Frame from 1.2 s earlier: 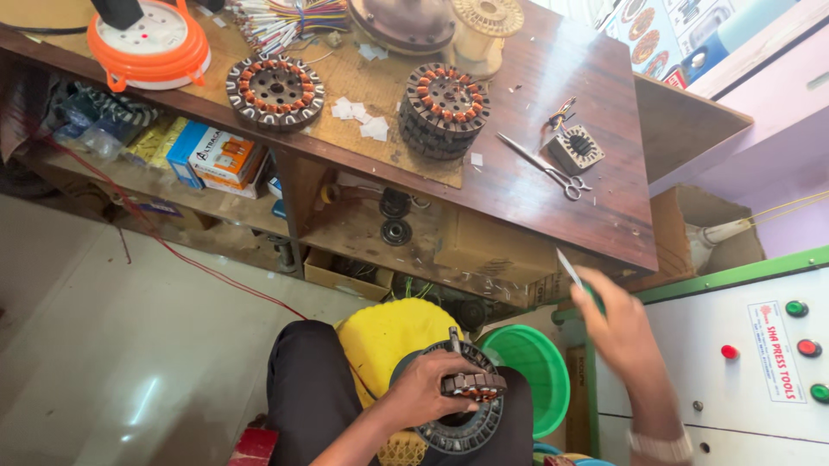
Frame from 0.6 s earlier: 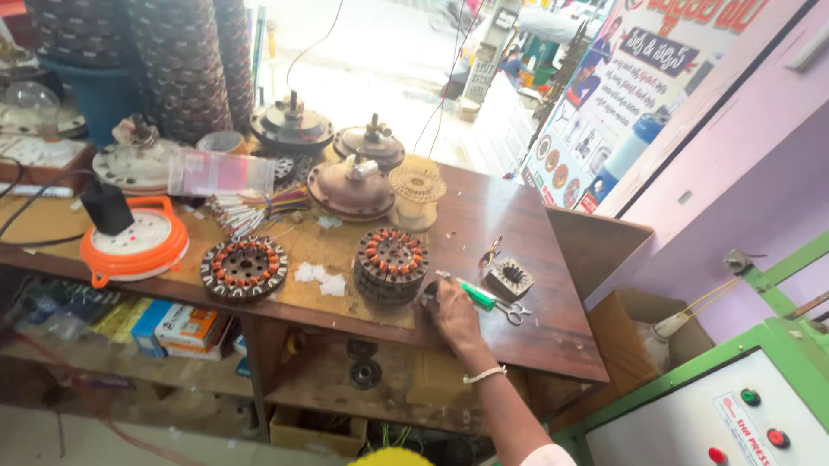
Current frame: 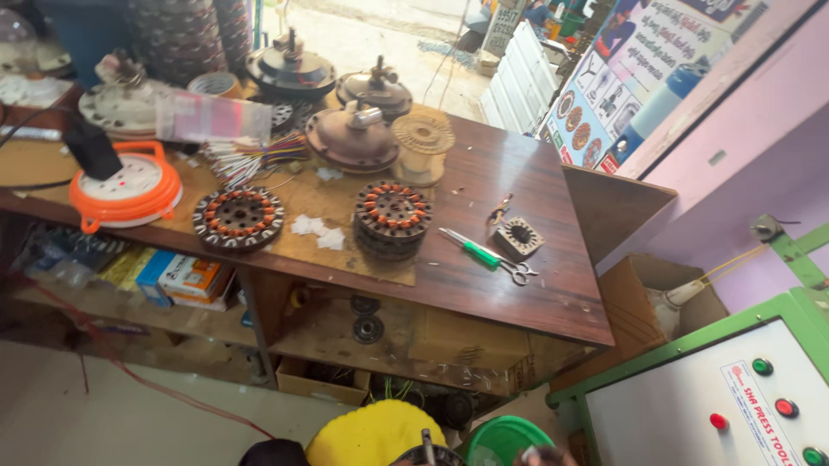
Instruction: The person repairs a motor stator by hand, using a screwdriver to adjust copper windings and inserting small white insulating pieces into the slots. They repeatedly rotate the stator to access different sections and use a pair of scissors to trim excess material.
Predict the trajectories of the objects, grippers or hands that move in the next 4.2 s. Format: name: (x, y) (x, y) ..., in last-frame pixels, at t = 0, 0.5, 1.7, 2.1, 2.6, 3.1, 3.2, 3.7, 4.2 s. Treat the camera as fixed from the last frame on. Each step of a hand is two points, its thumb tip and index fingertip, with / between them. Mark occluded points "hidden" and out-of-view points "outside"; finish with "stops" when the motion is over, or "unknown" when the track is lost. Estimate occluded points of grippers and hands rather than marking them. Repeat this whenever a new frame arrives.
left hand: outside/(461, 447) (481, 462)/(475, 449) outside outside outside outside outside outside outside
right hand: (530, 440)/(534, 421) outside/(487, 464) outside outside outside outside outside outside outside

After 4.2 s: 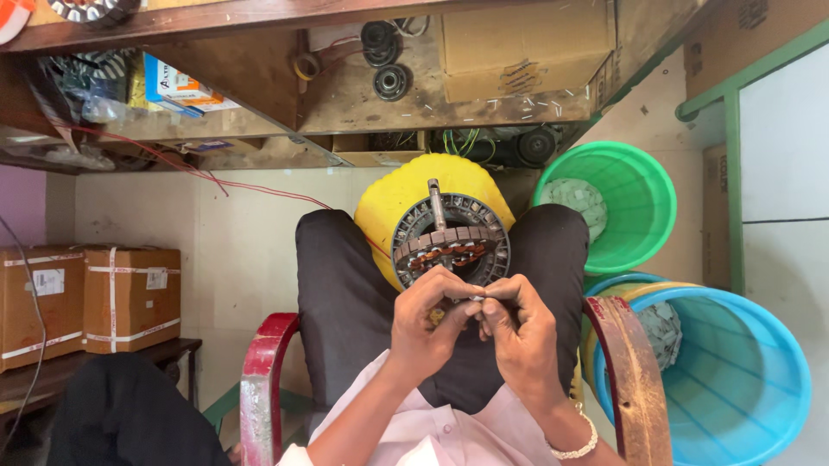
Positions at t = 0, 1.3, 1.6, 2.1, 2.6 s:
copper-wound stator with shaft: (444, 247) (444, 247) (444, 247) (458, 239) (469, 225)
small white insulating piece: (477, 299) (471, 303) (487, 264) (472, 245) hidden
left hand: (476, 304)/(476, 294) (469, 308)/(465, 302) (441, 282)/(439, 264) (458, 259)/(457, 221) (467, 250)/(463, 216)
right hand: (484, 299)/(484, 302) (476, 304)/(475, 298) (494, 271)/(498, 268) (481, 252)/(476, 242) (488, 252)/(470, 237)

